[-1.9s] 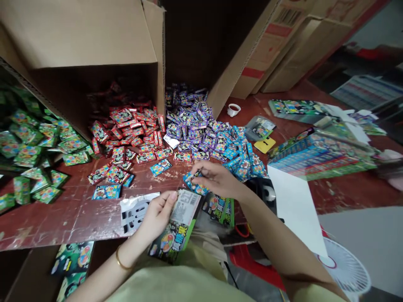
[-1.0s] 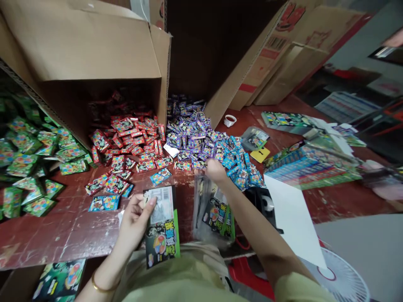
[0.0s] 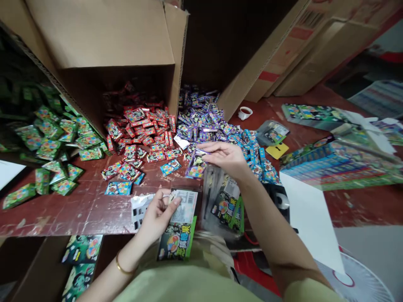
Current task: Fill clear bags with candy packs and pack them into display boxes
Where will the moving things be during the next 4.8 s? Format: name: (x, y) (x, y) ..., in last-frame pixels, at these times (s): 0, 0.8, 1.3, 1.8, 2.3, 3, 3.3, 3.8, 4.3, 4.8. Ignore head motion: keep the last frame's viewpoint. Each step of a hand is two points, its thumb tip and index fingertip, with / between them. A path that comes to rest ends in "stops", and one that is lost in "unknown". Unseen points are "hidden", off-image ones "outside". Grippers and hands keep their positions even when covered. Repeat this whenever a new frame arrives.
clear bag with green and black printed card: (178, 225) (177, 229) (175, 226) (167, 223) (169, 223) (169, 227) (169, 229) (163, 225) (150, 217) (163, 223)
purple candy pack: (196, 166) (191, 189) (177, 194) hidden hidden hidden hidden hidden hidden hidden
red candy pack: (192, 158) (192, 158) (192, 158) (192, 157) (190, 164) (179, 181) (177, 188) hidden hidden hidden
green candy pack: (91, 154) (91, 154) (91, 154) (91, 154) (91, 154) (91, 154) (91, 154) (91, 154) (102, 148) (178, 166)
left hand: (178, 199)/(172, 197) (175, 203)/(174, 207) (174, 205)/(169, 199) (167, 203)/(162, 185) (168, 196)/(159, 191) unknown
right hand: (202, 160)/(203, 153) (177, 182)/(179, 189) (176, 195)/(176, 181) (189, 162)/(187, 160) (187, 167)/(185, 157) (166, 180)/(169, 170) (167, 189)/(170, 184) (145, 160)/(149, 162) (84, 162)/(86, 159) (176, 159)/(184, 153)

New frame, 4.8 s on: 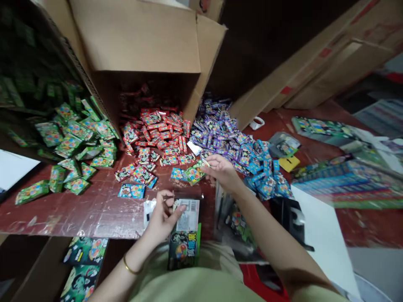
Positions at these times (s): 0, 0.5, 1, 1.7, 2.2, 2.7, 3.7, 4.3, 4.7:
clear bag with green and black printed card: (184, 233) (195, 238) (195, 238) (196, 242) (195, 242) (190, 256) (181, 246) (191, 238) (190, 238)
green candy pack: (195, 173) (189, 194) hidden hidden hidden hidden hidden hidden hidden
left hand: (184, 206)/(172, 197) (194, 212)/(180, 200) (193, 212)/(187, 202) (194, 208)/(191, 204) (196, 214)/(195, 210) (185, 251)/(184, 247) (175, 232)/(173, 228) (197, 209)/(189, 201) (198, 210)/(190, 201)
right hand: (199, 168)/(204, 161) (194, 200)/(190, 191) (202, 212)/(197, 202) (201, 209)/(201, 207) (207, 212)/(204, 212) (166, 200)/(167, 201) (168, 192)/(170, 178) (196, 200)/(200, 182) (194, 203)/(196, 184)

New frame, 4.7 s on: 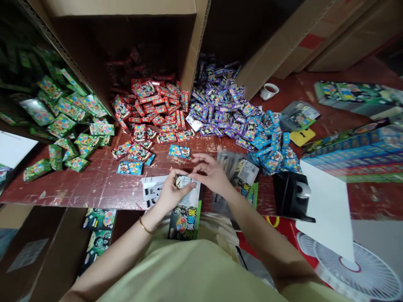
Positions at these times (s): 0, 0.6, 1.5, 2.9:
clear bag with green and black printed card: (185, 208) (193, 208) (202, 183) (201, 214)
left hand: (194, 183)/(186, 175) (202, 211)/(194, 191) (200, 166)/(174, 143) (198, 177)/(199, 185)
right hand: (190, 177)/(193, 158) (198, 176)/(197, 156) (211, 207)/(231, 181) (214, 184)/(219, 167)

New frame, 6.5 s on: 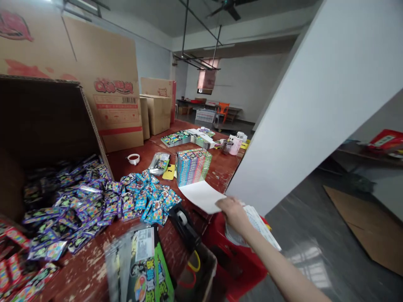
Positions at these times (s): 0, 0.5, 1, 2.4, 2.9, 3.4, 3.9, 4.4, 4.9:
green printed display box: hidden (192, 166) (191, 172) (188, 161) (160, 200) hidden hidden hidden hidden

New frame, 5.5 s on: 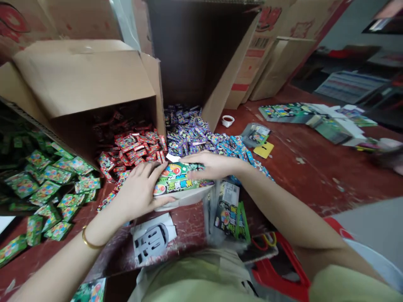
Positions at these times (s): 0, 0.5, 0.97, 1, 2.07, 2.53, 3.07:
green printed display box: (176, 185) (198, 184) (212, 197) (212, 197) (212, 197) (177, 189) (161, 183)
left hand: (171, 197)/(166, 165) (177, 188)/(170, 156) (236, 205)/(236, 172) (236, 205)/(236, 172) (302, 254)/(307, 236) (177, 199)/(180, 186) (169, 192)/(170, 190)
right hand: (182, 186)/(174, 166) (184, 190)/(174, 167) (299, 218)/(293, 224) (298, 220)/(292, 224) (327, 249)/(322, 245) (196, 168)/(180, 161) (172, 179)/(163, 167)

